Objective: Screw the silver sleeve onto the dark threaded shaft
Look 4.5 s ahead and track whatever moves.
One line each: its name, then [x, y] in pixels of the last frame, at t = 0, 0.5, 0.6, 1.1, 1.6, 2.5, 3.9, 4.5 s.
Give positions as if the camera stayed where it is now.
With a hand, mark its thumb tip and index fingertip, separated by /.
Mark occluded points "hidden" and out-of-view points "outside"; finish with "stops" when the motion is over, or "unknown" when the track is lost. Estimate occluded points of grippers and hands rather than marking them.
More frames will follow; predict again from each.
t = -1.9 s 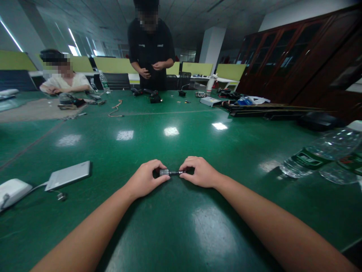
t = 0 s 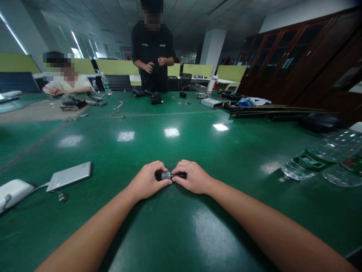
black coil spring: [179, 175] [180, 175] [181, 175] [182, 175] [184, 174] [187, 173] [186, 172] [180, 175]
right hand: [172, 179]/[170, 177] [174, 179]/[172, 177] [174, 179]/[172, 177] [176, 179]/[174, 177] [178, 178]/[176, 177] [182, 178]/[181, 177] [178, 176]/[175, 174] [174, 180]/[170, 176]

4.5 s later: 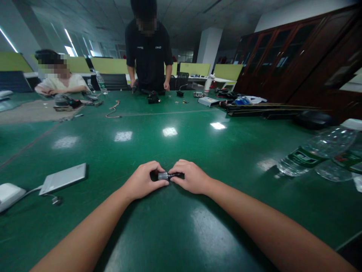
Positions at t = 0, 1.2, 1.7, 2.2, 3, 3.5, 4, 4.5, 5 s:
black coil spring: [177, 175] [178, 175] [179, 175] [179, 175] [182, 173] [187, 172] [185, 171] [178, 175] [178, 176]
right hand: [171, 180]/[167, 176] [172, 180]/[169, 177] [173, 179]/[171, 177] [174, 180]/[172, 177] [177, 177]/[176, 176] [182, 176]/[180, 174] [179, 177]/[177, 174] [172, 179]/[168, 176] [172, 182]/[168, 178]

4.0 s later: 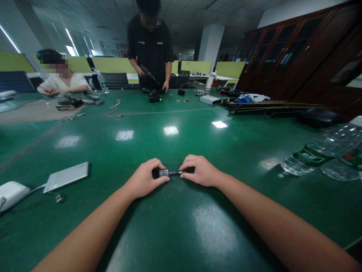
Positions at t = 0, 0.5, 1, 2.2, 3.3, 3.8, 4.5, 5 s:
black coil spring: [187, 170] [180, 174] [180, 175] [183, 174] [190, 168] [183, 170] [179, 174] [179, 174]
right hand: [181, 176]/[179, 173] [174, 177]/[170, 175] [174, 180]/[170, 176] [177, 180]/[176, 177] [185, 173]/[183, 171] [177, 176]/[173, 171] [173, 179]/[170, 175] [173, 179]/[169, 176]

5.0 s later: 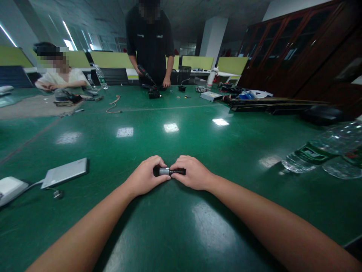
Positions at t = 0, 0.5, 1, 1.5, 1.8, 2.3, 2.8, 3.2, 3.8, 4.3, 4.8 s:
black coil spring: [178, 171] [179, 171] [181, 171] [181, 171] [183, 168] [185, 167] [188, 164] [185, 164] [179, 170] stops
right hand: [172, 176]/[169, 173] [173, 175]/[170, 173] [176, 176]/[172, 173] [176, 176]/[174, 173] [177, 174]/[175, 172] [180, 172]/[178, 170] [183, 169]/[180, 167] [179, 169]/[176, 166] [171, 175]/[169, 173] stops

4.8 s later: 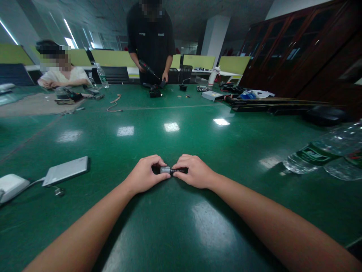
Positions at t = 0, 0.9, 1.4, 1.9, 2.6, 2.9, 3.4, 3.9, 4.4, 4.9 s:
black coil spring: [180, 170] [185, 169] [186, 168] [191, 165] [179, 170] [178, 169] [179, 168] [180, 168] stops
right hand: [174, 174]/[170, 172] [179, 173]/[175, 172] [180, 172]/[177, 171] [186, 167]/[183, 166] [172, 173]/[169, 171] [172, 174]/[169, 171] [173, 173]/[171, 170] [174, 172]/[172, 169] [175, 172]/[173, 169] [177, 171]/[176, 169]

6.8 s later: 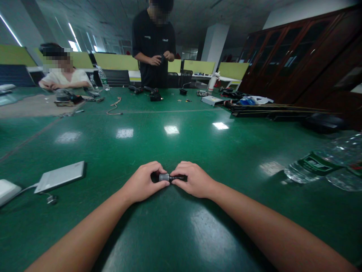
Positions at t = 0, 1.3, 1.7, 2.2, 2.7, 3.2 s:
black coil spring: [179, 178] [184, 175] [190, 169] [188, 172] [180, 177] [179, 178]
right hand: [173, 182]/[169, 179] [178, 180]/[177, 178] [184, 173]/[183, 171] [181, 176]/[180, 174] [174, 182]/[169, 178] [172, 183]/[170, 179]

